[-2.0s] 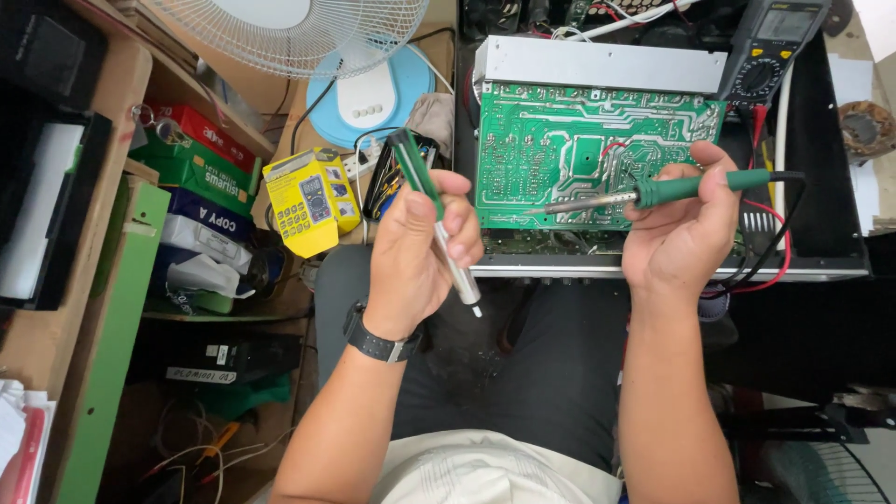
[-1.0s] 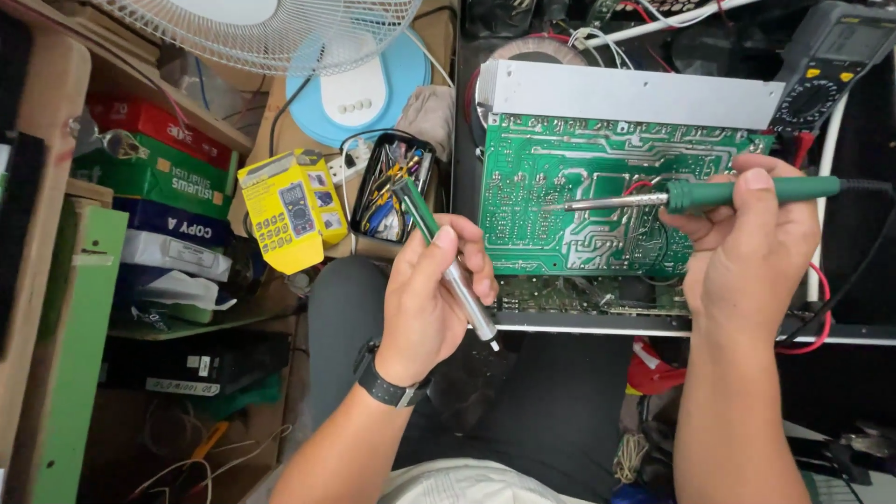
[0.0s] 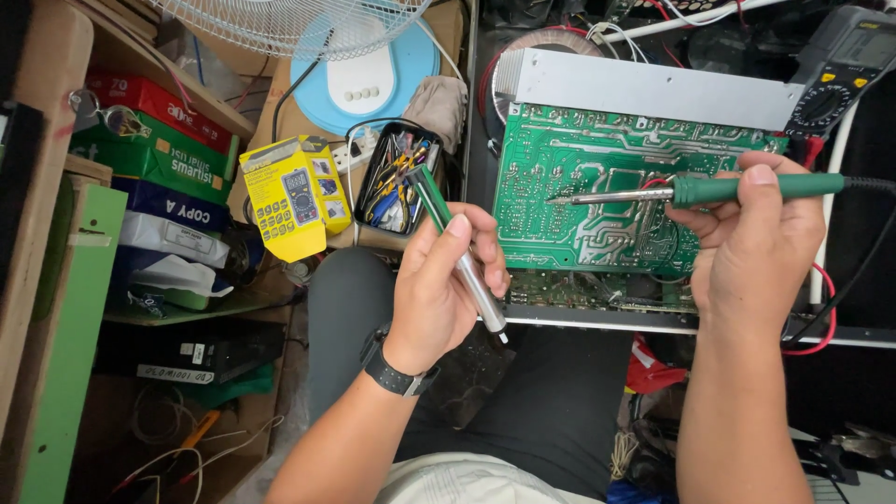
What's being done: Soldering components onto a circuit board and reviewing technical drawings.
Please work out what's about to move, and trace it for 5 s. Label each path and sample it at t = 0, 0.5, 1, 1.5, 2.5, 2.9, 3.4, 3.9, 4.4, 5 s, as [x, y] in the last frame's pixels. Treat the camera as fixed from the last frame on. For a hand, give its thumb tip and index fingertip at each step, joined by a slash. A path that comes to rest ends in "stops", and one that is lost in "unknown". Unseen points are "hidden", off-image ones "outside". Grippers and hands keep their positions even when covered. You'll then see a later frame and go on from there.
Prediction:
green-handled soldering iron: [703, 190] [703, 192] [730, 194] [722, 152] [708, 141] [746, 146] outside outside outside outside
green and silver desoldering pump: [459, 255] [459, 254] [457, 253] [462, 252] [460, 251] [459, 252] [476, 266] [503, 253] [502, 254] [510, 244]
left hand: [463, 222]/[489, 227] [462, 221]/[487, 226] [462, 220]/[487, 226] [465, 218]/[490, 223] [461, 216]/[488, 220] [459, 218]/[486, 221] [473, 264]/[490, 209] [501, 243]/[508, 194] [496, 241]/[506, 195] [517, 239]/[512, 182]
right hand: [758, 171]/[745, 161] [749, 173]/[751, 155] [809, 164]/[788, 162] [771, 103]/[769, 97] [744, 93]/[745, 88] [806, 99]/[796, 98] outside outside outside [863, 236]/outside

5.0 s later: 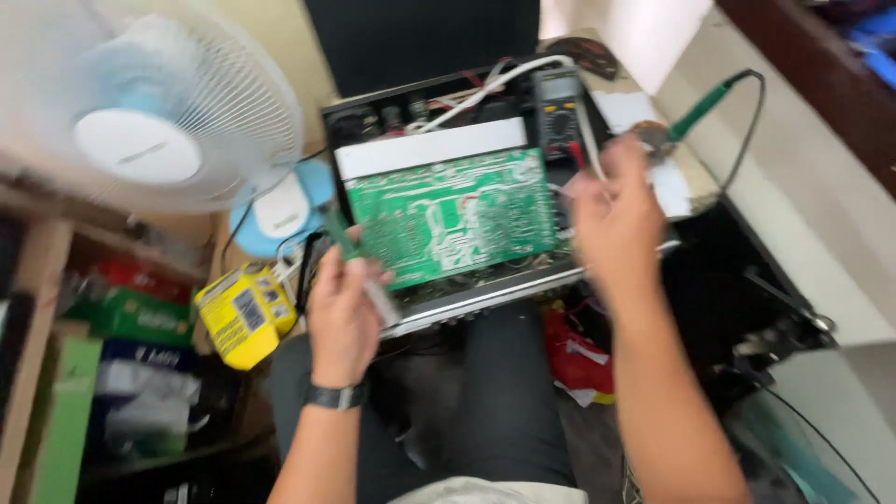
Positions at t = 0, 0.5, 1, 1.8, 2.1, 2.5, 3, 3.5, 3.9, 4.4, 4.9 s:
green and silver desoldering pump: [360, 266] [485, 187] [384, 316] hidden hidden hidden [452, 257] stops
white sheets with dress drawings: hidden hidden outside outside outside outside outside [219, 468] [281, 443] [264, 471] [228, 486]
left hand: [363, 261]/[353, 228] [348, 334]/[338, 297] outside outside outside outside outside outside/[208, 470] outside [226, 465]/[179, 398] [185, 498]/[180, 472]
right hand: [580, 185]/[600, 154] [489, 220]/[508, 212] [348, 322]/[343, 319] outside outside outside outside/[2, 462] [216, 398]/[200, 370] [257, 398]/[221, 391] [221, 449]/[199, 437] [261, 385]/[243, 373]

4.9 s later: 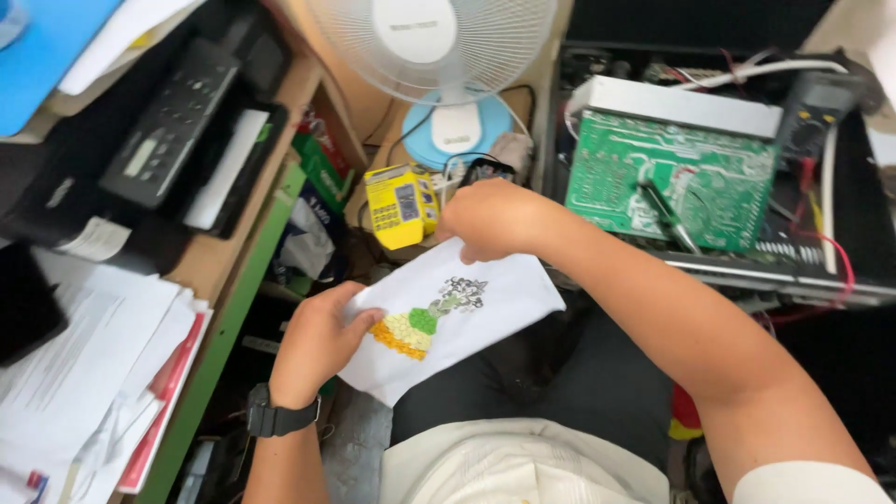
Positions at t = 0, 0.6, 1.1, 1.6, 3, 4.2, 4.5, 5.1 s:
white sheets with dress drawings: [437, 315] [389, 296] [327, 296] [339, 294] [351, 296] [353, 300] [337, 323] [365, 315]
left hand: [378, 315]/[376, 295] [346, 290]/[348, 286] [300, 277]/[302, 278] [311, 279]/[309, 280] [311, 264]/[312, 260] [274, 265]/[273, 275] [266, 275]/[252, 286] [314, 261]/[298, 238]
right hand: [466, 253]/[449, 239] [417, 202]/[402, 145] [418, 271]/[407, 244] [419, 269]/[422, 220] [424, 246]/[422, 205] [427, 255]/[404, 245] [410, 289]/[390, 264] [414, 300]/[413, 277]

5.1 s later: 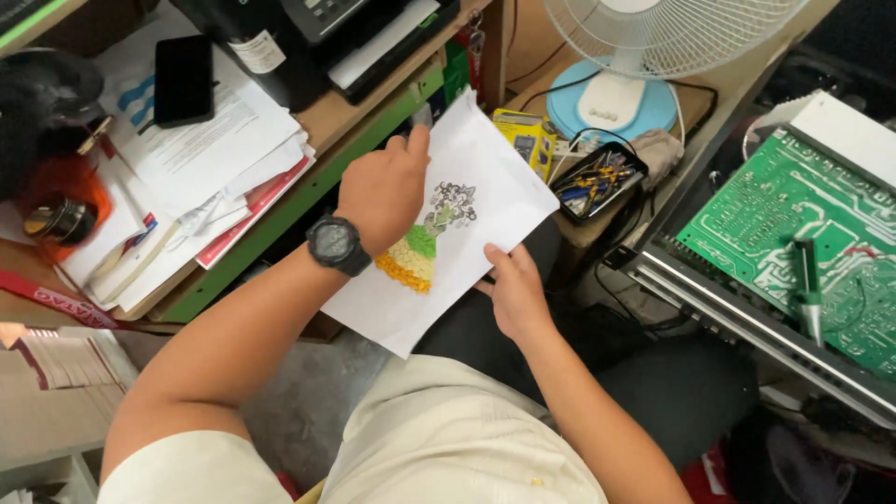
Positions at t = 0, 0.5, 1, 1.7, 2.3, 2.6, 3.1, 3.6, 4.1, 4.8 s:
white sheets with dress drawings: [437, 231] [382, 214] [231, 202] [175, 116] [153, 93] [156, 88] [172, 117] hidden hidden hidden
left hand: [416, 163]/[413, 134] [313, 157]/[314, 133] [174, 175]/[177, 169] [139, 140]/[152, 152] [141, 145]/[126, 152] [146, 160]/[135, 163] [335, 150]/[305, 118] [749, 260]/[776, 241] [751, 243]/[773, 225] [751, 259]/[764, 246]
right hand: [486, 244]/[495, 226] [460, 203]/[458, 175] [259, 137]/[267, 122] [256, 126]/[273, 119] [276, 133]/[302, 106] [327, 155]/[339, 131] [477, 198]/[473, 172] [843, 342]/[852, 322] [874, 298]/[870, 286] [808, 311]/[839, 305]

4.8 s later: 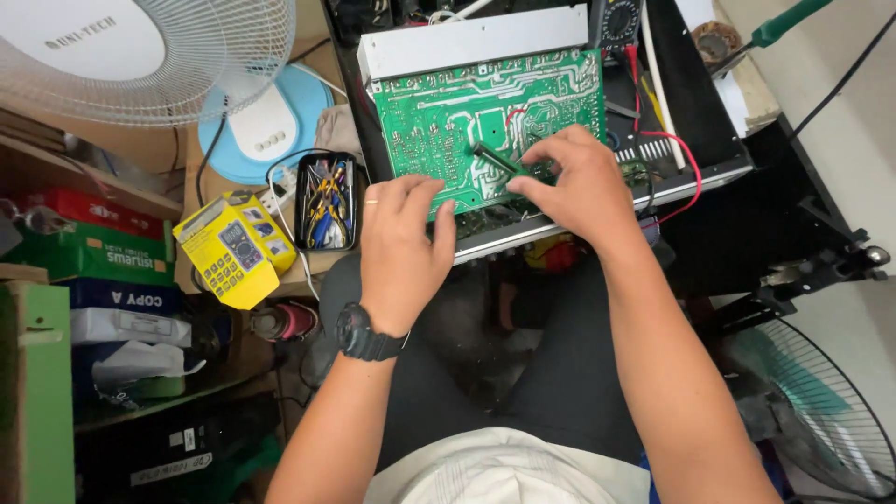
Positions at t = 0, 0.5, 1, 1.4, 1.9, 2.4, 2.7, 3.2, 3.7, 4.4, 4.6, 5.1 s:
green and silver desoldering pump: [510, 169] [519, 181] [508, 194] stops
thin solder wire: hidden hidden hidden hidden hidden hidden hidden [537, 150] [522, 164] [457, 160] [451, 153] [441, 136]
left hand: [449, 201]/[445, 185] [488, 175]/[495, 170] [502, 194]/[490, 186] [489, 184]/[482, 177] [469, 186]/[462, 182] [471, 187]/[467, 179] [474, 188]/[468, 179] [504, 185]/[506, 159] [505, 172]/[516, 156] [449, 160]/[451, 146] [428, 156]/[435, 153] [389, 147]/[399, 149]
right hand: [519, 184]/[529, 162] [527, 170]/[524, 154] [525, 162]/[526, 166] [522, 165]/[534, 163] [528, 168]/[539, 170] [526, 160]/[526, 162] [519, 162]/[528, 169] [554, 138]/[553, 132] [540, 158]/[531, 138] [469, 160]/[457, 161] [485, 157]/[471, 156] [509, 137]/[495, 141]

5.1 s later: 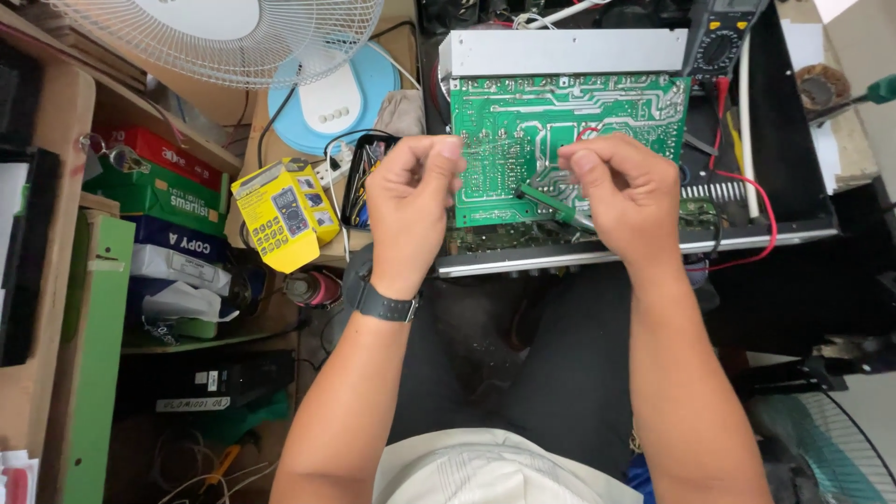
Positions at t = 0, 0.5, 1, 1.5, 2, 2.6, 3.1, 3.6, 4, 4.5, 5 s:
green and silver desoldering pump: [563, 210] [551, 175] [543, 167] hidden hidden hidden hidden hidden hidden [552, 210] [552, 210]
thin solder wire: [507, 143] [487, 167] [488, 164] hidden hidden hidden [486, 167] [484, 164] [485, 161] [512, 180] [530, 199]
left hand: [454, 146]/[463, 148] [452, 166]/[457, 162] [457, 167]/[461, 169] [455, 171]/[460, 172] [453, 172]/[458, 172] [453, 170]/[458, 168] [454, 170]/[460, 170] [451, 166]/[458, 166] [447, 163]/[455, 164] [453, 162]/[458, 159] [487, 207]/[492, 201]
right hand: [575, 155]/[560, 157] [537, 199]/[531, 187] [536, 197]/[527, 185] [537, 176]/[505, 170] [534, 175]/[504, 168] [510, 159]/[510, 161] [513, 161]/[515, 163] [515, 159]/[512, 162] [520, 160]/[516, 162] [575, 186]/[571, 182] [576, 195]/[573, 193]

